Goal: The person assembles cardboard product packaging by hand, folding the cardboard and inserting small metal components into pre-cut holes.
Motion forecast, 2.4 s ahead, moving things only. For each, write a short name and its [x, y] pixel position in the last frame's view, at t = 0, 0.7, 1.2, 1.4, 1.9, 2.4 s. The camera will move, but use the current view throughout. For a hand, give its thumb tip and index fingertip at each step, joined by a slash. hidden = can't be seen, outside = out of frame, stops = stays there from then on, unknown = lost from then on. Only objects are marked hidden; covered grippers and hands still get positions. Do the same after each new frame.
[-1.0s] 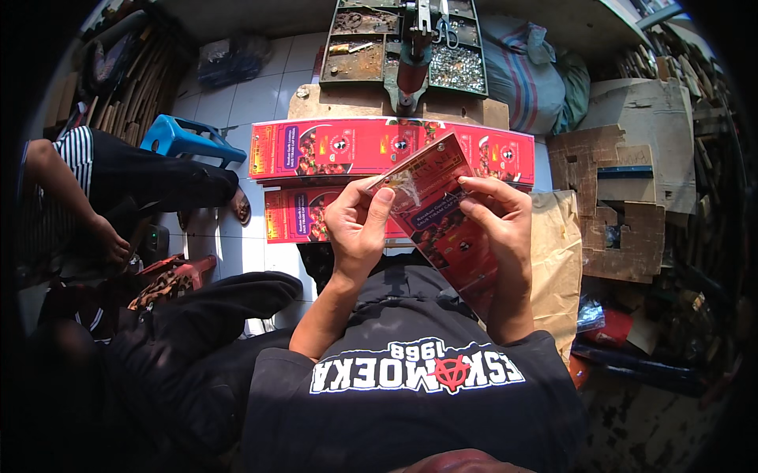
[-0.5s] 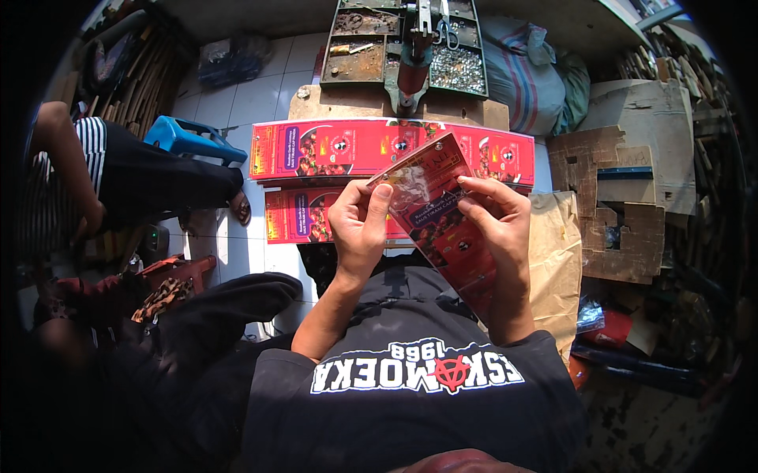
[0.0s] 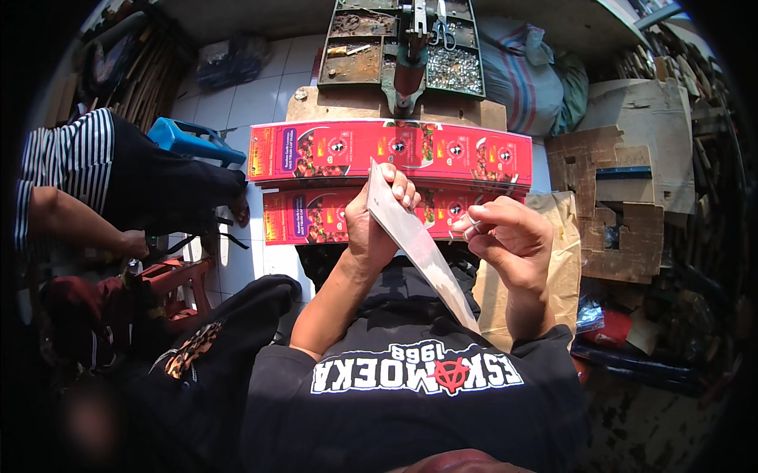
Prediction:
red printed cardboard strip with grey back: [412, 240] [419, 277] [421, 280] [422, 282] [432, 284] [435, 272]
small bent metal hook: [468, 228] [434, 212] [427, 214] [424, 215] [419, 217] [464, 185]
left hand: [370, 168]/[388, 181] [393, 212]/[425, 209] [394, 214]/[422, 215] [396, 218]/[423, 213] [402, 227]/[427, 222] [403, 208]/[421, 212]
right hand: [464, 251]/[468, 214] [444, 229]/[448, 201] [443, 223]/[436, 199] [443, 230]/[434, 199] [448, 227]/[429, 210] [478, 199]/[476, 183]

